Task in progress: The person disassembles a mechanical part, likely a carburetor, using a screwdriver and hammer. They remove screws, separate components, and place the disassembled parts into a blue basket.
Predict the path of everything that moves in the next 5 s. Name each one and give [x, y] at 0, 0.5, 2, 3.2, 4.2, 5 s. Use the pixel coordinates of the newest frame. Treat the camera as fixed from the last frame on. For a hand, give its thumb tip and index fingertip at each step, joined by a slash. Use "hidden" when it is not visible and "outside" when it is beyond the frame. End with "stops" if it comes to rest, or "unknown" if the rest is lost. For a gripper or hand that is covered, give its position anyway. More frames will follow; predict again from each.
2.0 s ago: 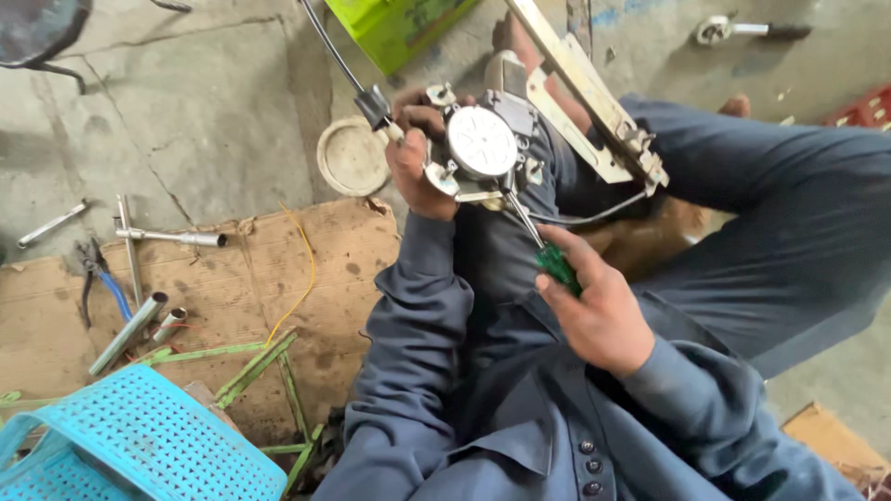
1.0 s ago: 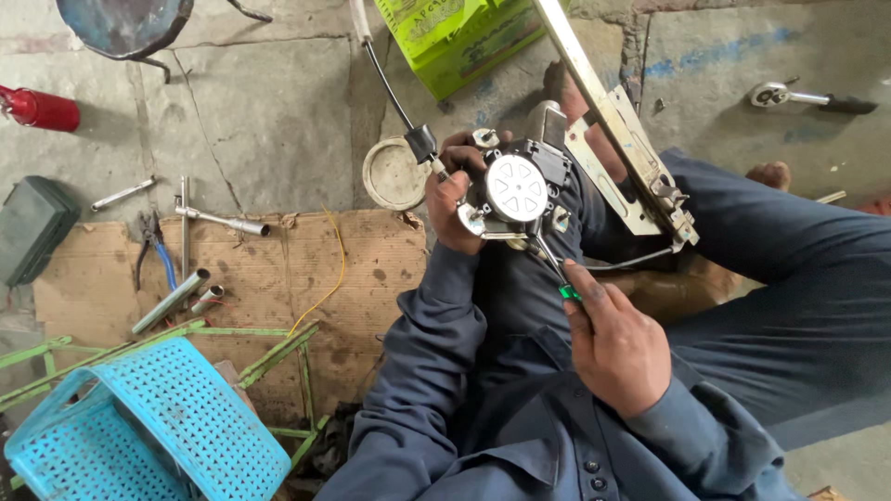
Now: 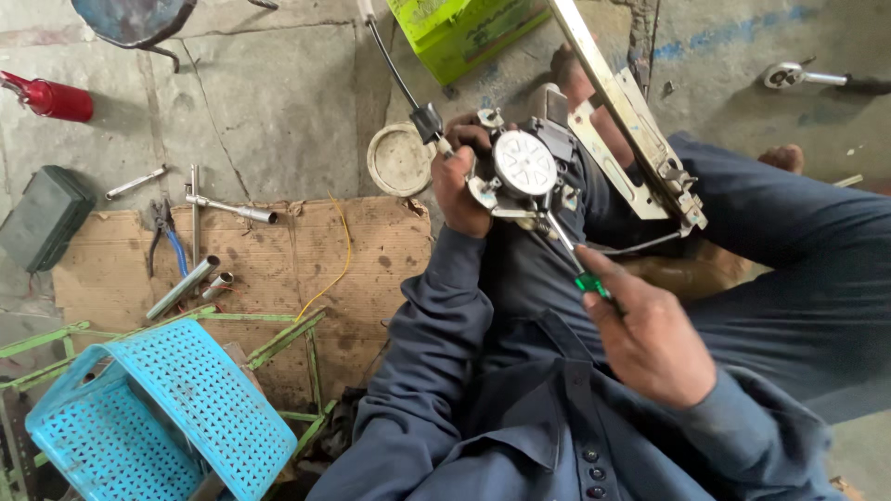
window regulator assembly with motor, cable and rail: [526, 161] [535, 147] [534, 149] [527, 146] [551, 189] [527, 173]
green-handled screwdriver: [585, 278] [583, 218] [579, 225] [549, 225] [593, 286] [571, 276]
left hand: [467, 156]/[485, 148] [467, 127]/[491, 136] [466, 134]/[487, 137] [460, 133]/[476, 97] [484, 189]/[530, 173] [445, 170]/[501, 147]
right hand: [591, 294]/[585, 246] [578, 261]/[590, 221] [599, 269]/[593, 221] [566, 282]/[562, 230] [601, 325]/[596, 269] [565, 298]/[569, 249]

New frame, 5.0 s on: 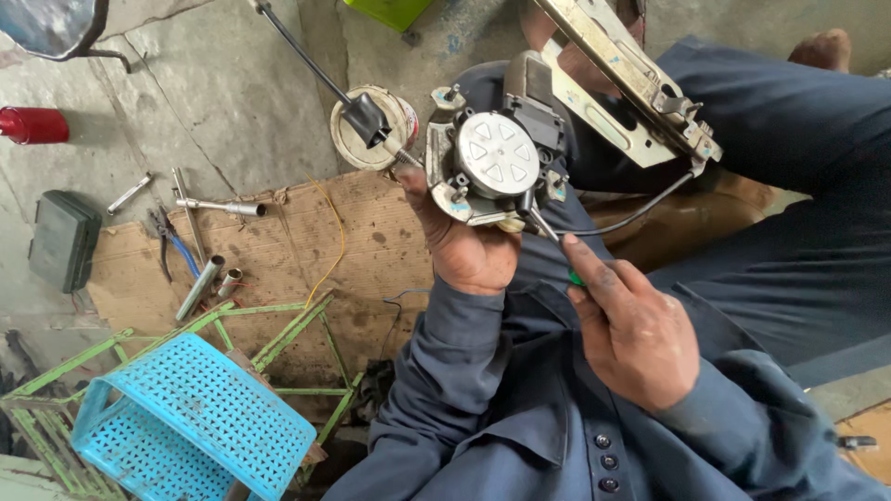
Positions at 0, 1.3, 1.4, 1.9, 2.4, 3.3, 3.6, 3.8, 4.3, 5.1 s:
window regulator assembly with motor, cable and rail: [500, 153] [511, 160] [512, 157] [517, 163] [500, 148] [505, 141] [501, 142] [502, 143] stops
green-handled screwdriver: [569, 269] [572, 272] [565, 270] [551, 288] [582, 274] [554, 248] [544, 240] [558, 277] [569, 287] [544, 240]
left hand: [399, 180]/[466, 124] [416, 171]/[472, 130] [414, 173]/[486, 129] [442, 181]/[446, 148] [404, 160]/[444, 115] [409, 151]/[452, 113] [407, 161]/[444, 114] [413, 159]/[447, 115] [410, 157]/[450, 118] [415, 166]/[450, 120]
right hand: [567, 293]/[563, 237] [573, 290]/[572, 244] [570, 293]/[568, 239] [541, 306]/[544, 252] [598, 290]/[571, 247] [577, 310]/[564, 244] [567, 298]/[549, 234] [554, 299]/[546, 241] [548, 322]/[560, 242] [573, 294]/[551, 243]

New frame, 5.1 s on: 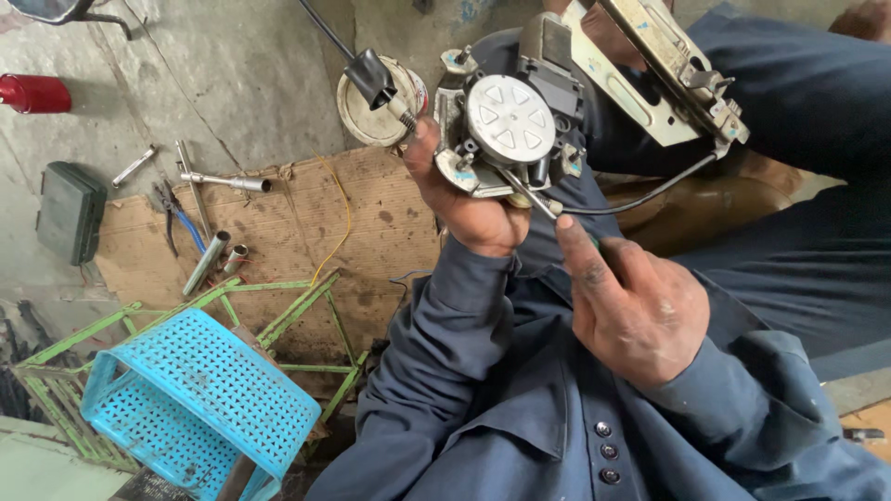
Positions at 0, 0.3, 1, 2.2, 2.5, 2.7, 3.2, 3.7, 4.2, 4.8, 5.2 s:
window regulator assembly with motor, cable and rail: [511, 118] [515, 124] [499, 109] [486, 108] [484, 119] [468, 135] [416, 221] [410, 254] [419, 200] [392, 32] [372, 57]
green-handled screwdriver: [553, 217] [561, 245] [574, 198] [540, 204] [543, 237] [538, 267] [484, 321] [485, 342] [491, 302] [457, 148] [430, 171]
left hand: [416, 137]/[454, 87] [423, 141]/[444, 104] [412, 140]/[479, 90] [396, 128]/[461, 87] [386, 133]/[436, 88] [380, 153]/[425, 103] [367, 231]/[391, 206] [331, 267]/[346, 228] [364, 215]/[397, 180] [309, 42]/outside [296, 63]/[359, 14]
right hand: [582, 274]/[560, 221] [555, 270]/[550, 216] [618, 243]/[579, 175] [531, 248]/[532, 190] [548, 259]/[536, 204] [794, 52]/[797, 48] [780, 50]/[770, 30] [611, 62]/[625, 99] outside outside [814, 105]/[817, 96]

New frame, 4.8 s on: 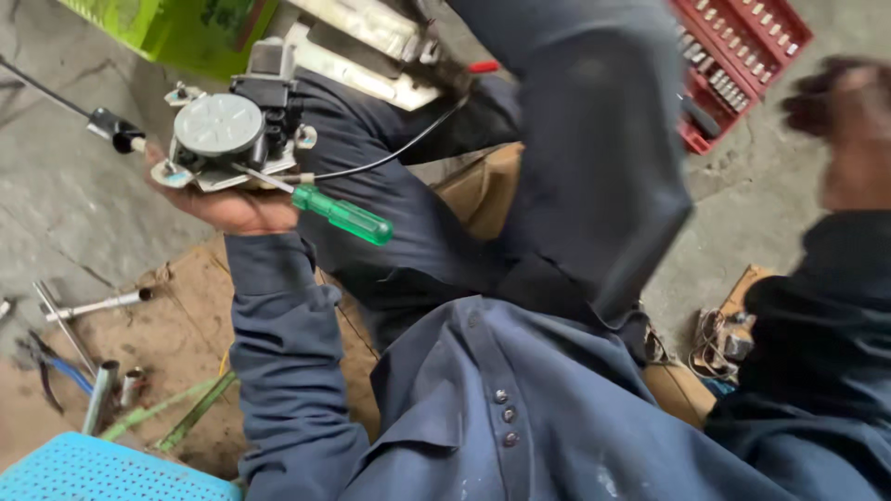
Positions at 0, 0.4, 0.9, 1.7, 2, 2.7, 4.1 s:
window regulator assembly with motor, cable and rail: [226, 128] [209, 154] [254, 200] [258, 147] [253, 152] [246, 148] [266, 151]
green-handled screwdriver: [326, 207] [302, 236] [373, 288] [389, 155] [379, 197] [383, 205] [383, 223]
red-handled screwdriver: [482, 67] [493, 72] [505, 77] [451, 358] [384, 300] [293, 200] [297, 196]
left hand: [144, 158]/[188, 103] [131, 180]/[181, 122] [168, 241]/[207, 183] [179, 195]/[224, 135] [186, 195]/[219, 147] [184, 197]/[215, 141] [202, 200]/[231, 156]
right hand: [842, 81]/[816, 79] [610, 87]/[612, 79] [566, 70]/[571, 58] [509, 297]/[521, 281] [416, 263]/[412, 250] [343, 190]/[340, 174] [349, 204]/[339, 176]

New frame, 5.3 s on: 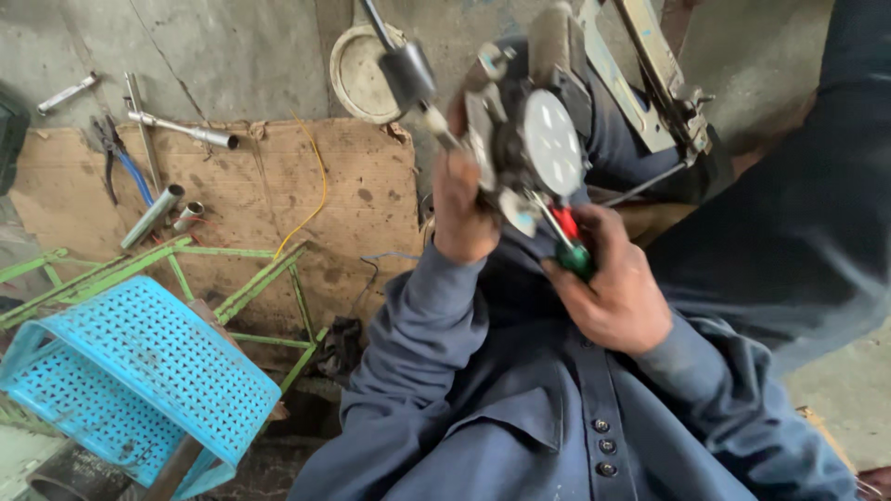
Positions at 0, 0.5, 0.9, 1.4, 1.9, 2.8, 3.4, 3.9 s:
window regulator assembly with motor, cable and rail: [540, 142] [578, 174] [627, 124] [574, 153] [541, 141] [589, 174] [600, 175] [586, 164]
green-handled screwdriver: [569, 250] [604, 273] [681, 245] [614, 262] [606, 266] hidden hidden hidden
red-handled screwdriver: [564, 221] [600, 247] [662, 235] [601, 226] [584, 223] [608, 133] [628, 63] [628, 63]
left hand: [436, 158]/[487, 87] [526, 182]/[537, 112] [468, 129]/[554, 108] [506, 159]/[533, 70] [470, 152]/[528, 85] [513, 180]/[542, 111] [514, 178]/[556, 111] [488, 147]/[541, 101]
right hand: [555, 266]/[579, 212] [587, 284]/[609, 234] [648, 259]/[664, 202] [594, 272]/[616, 217] [583, 275]/[608, 228] [623, 282]/[646, 253] [665, 295]/[615, 279] [637, 292]/[642, 276]

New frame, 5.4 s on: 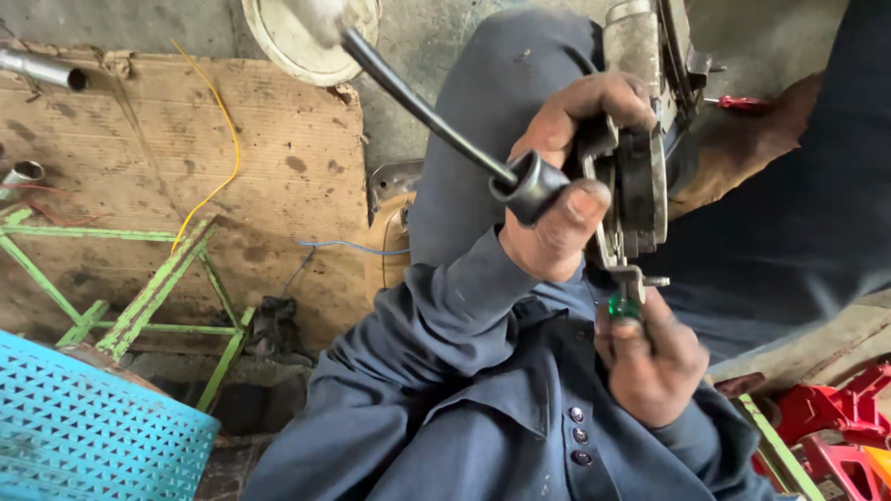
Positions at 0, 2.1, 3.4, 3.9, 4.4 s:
window regulator assembly with motor, cable and rail: [633, 181] [817, 109] [601, 203] [585, 228] [621, 250]
green-handled screwdriver: [624, 308] [724, 280] [613, 322] [635, 366] [641, 301]
left hand: [585, 203]/[621, 111] [837, 132]/[873, 43] [572, 201]/[580, 114] [508, 220]/[576, 160] [543, 266]/[567, 206]
right hand: [628, 315]/[624, 283] [738, 279]/[739, 225] [611, 328]/[615, 347] [685, 167]/[668, 95] [699, 240]/[724, 213]

